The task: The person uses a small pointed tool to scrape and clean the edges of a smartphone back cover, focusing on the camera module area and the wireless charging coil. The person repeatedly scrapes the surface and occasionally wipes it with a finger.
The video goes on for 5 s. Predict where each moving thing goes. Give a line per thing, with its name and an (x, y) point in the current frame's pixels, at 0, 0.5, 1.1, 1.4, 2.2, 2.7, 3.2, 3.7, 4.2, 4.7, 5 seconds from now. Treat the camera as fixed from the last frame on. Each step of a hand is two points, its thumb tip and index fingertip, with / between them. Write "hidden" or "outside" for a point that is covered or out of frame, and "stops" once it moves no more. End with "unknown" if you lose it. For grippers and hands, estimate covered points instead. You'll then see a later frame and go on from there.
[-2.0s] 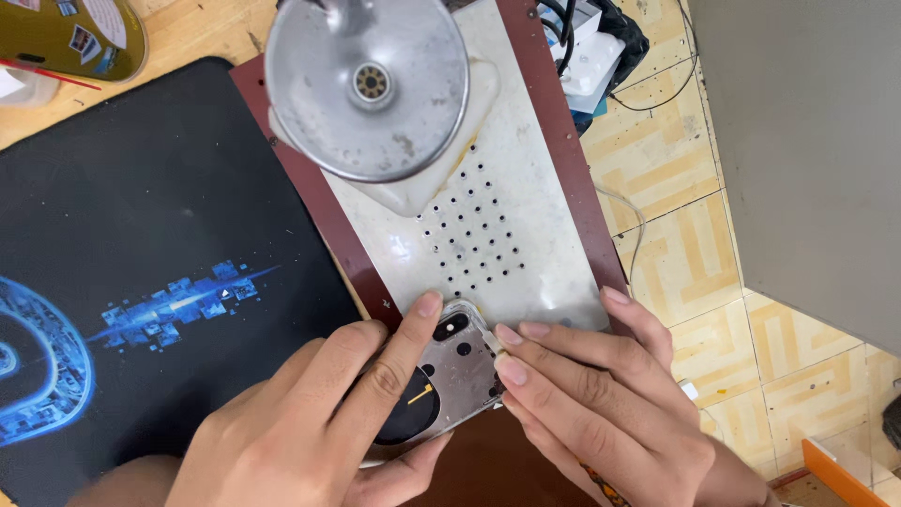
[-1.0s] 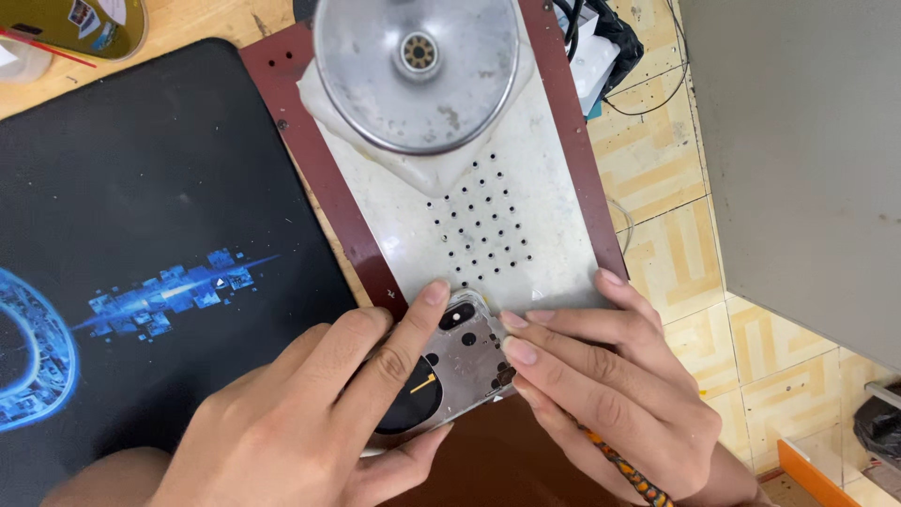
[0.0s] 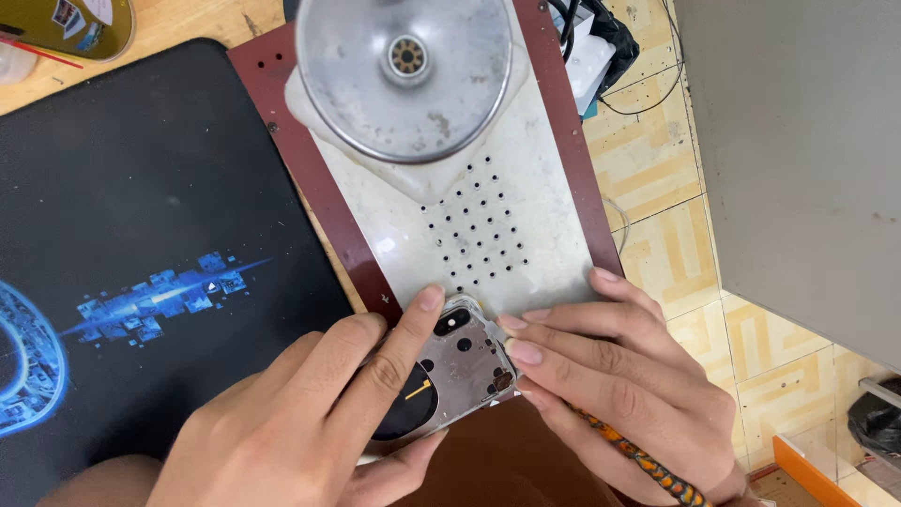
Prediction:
scraper tool with orange and black patterned handle: (602, 430) (612, 417) (648, 483) outside (609, 503) (602, 485) (608, 487) (610, 471) (621, 465) (628, 465) (618, 466)
left hand: (434, 415)/(430, 291) (433, 410)/(432, 290) (434, 423)/(433, 292) (438, 435)/(424, 303) (436, 439)/(418, 307) (443, 438)/(427, 305) (441, 429)/(429, 304) (443, 433)/(435, 298) (436, 428)/(442, 296) stops
right hand: (520, 380)/(518, 351) (527, 366)/(528, 338) (557, 432)/(562, 382) (500, 446)/(500, 415) (534, 427)/(527, 394) (524, 409)/(521, 386) (520, 406)/(514, 384) (529, 396)/(527, 377) (527, 393)/(529, 375) (534, 389)/(536, 376) (527, 387)/(527, 375)

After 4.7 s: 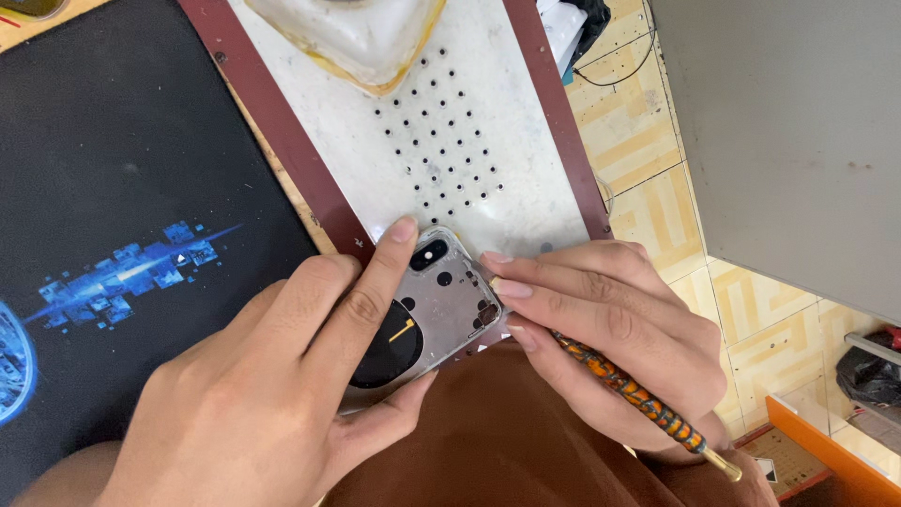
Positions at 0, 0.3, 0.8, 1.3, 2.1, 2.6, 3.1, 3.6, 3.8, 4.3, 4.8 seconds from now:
scraper tool with orange and black patterned handle: (607, 370) (598, 373) (596, 366) (583, 327) (575, 413) (553, 401) (551, 385) (553, 391) (573, 376) (571, 369) (570, 359)
left hand: (418, 367)/(410, 222) (418, 372)/(408, 223) (415, 367)/(410, 222) (426, 361)/(403, 220) (420, 370)/(383, 237) (418, 365)/(380, 228) (412, 357)/(380, 224) (418, 363)/(383, 229) (418, 359)/(389, 227) stops
right hand: (510, 312)/(509, 291) (503, 311)/(500, 291) (502, 303)/(505, 282) (514, 264)/(516, 239) (478, 380)/(488, 340) (456, 339)/(457, 316) (458, 339)/(451, 317) (460, 343)/(454, 316) (464, 336)/(460, 314) (461, 331)/(453, 309) (461, 331)/(448, 305)

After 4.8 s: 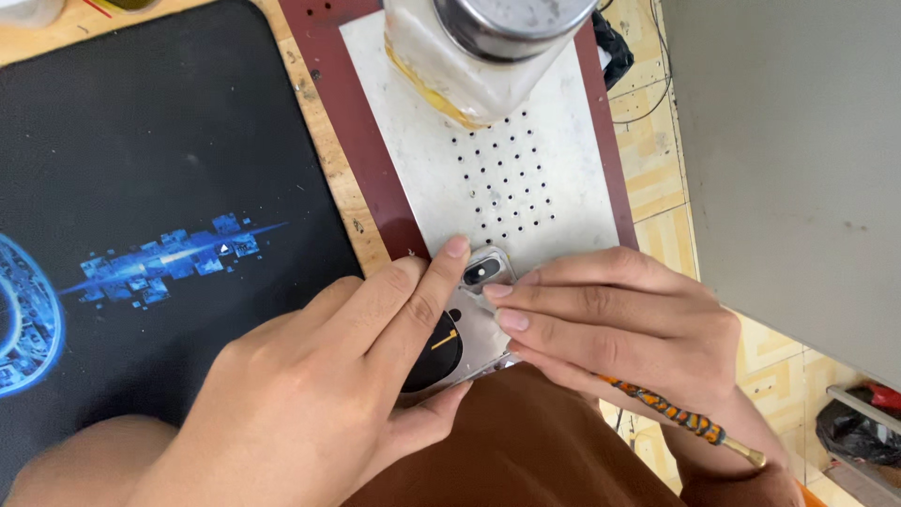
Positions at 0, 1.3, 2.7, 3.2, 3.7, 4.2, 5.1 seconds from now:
silver smartphone with exposed charging coil: (435, 353) (436, 353) outside outside outside outside outside
scraper tool with orange and black patterned handle: (619, 383) (641, 378) outside outside outside outside outside
left hand: (461, 373)/(459, 245) (458, 368)/(459, 240) outside unknown
right hand: (515, 348)/(509, 324) (525, 335)/(529, 318) outside/(680, 474) outside outside outside outside

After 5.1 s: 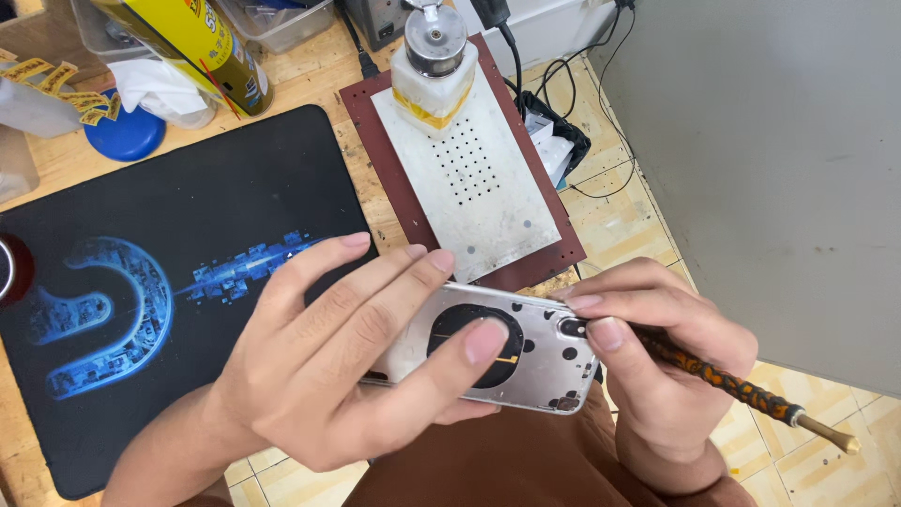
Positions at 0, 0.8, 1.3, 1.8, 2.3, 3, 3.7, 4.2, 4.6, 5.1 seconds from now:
silver smartphone with exposed charging coil: (476, 346) (439, 306) (441, 360) (426, 352) (427, 352) (431, 363) (482, 245) (470, 275) (472, 287) (470, 290)
scraper tool with orange and black patterned handle: (711, 375) (573, 449) (587, 408) (522, 446) (522, 438) (636, 342) (632, 274) (632, 294) (633, 299) (624, 302)
left hand: (499, 409)/(486, 332) (450, 316)/(426, 301) (436, 464)/(422, 272) (460, 419)/(418, 276) (454, 417)/(417, 282) (434, 428)/(430, 284) (478, 315)/(392, 137) (359, 232)/(396, 190) (302, 243)/(397, 212) (318, 237)/(400, 218)
right hand: (593, 319)/(579, 307) (519, 477)/(474, 370) (531, 396)/(499, 281) (460, 353)/(416, 364) (458, 378)/(419, 351) (574, 329)/(537, 261) (558, 263)/(551, 235) (554, 282)/(549, 253) (555, 287)/(550, 261) (549, 292)/(542, 266)

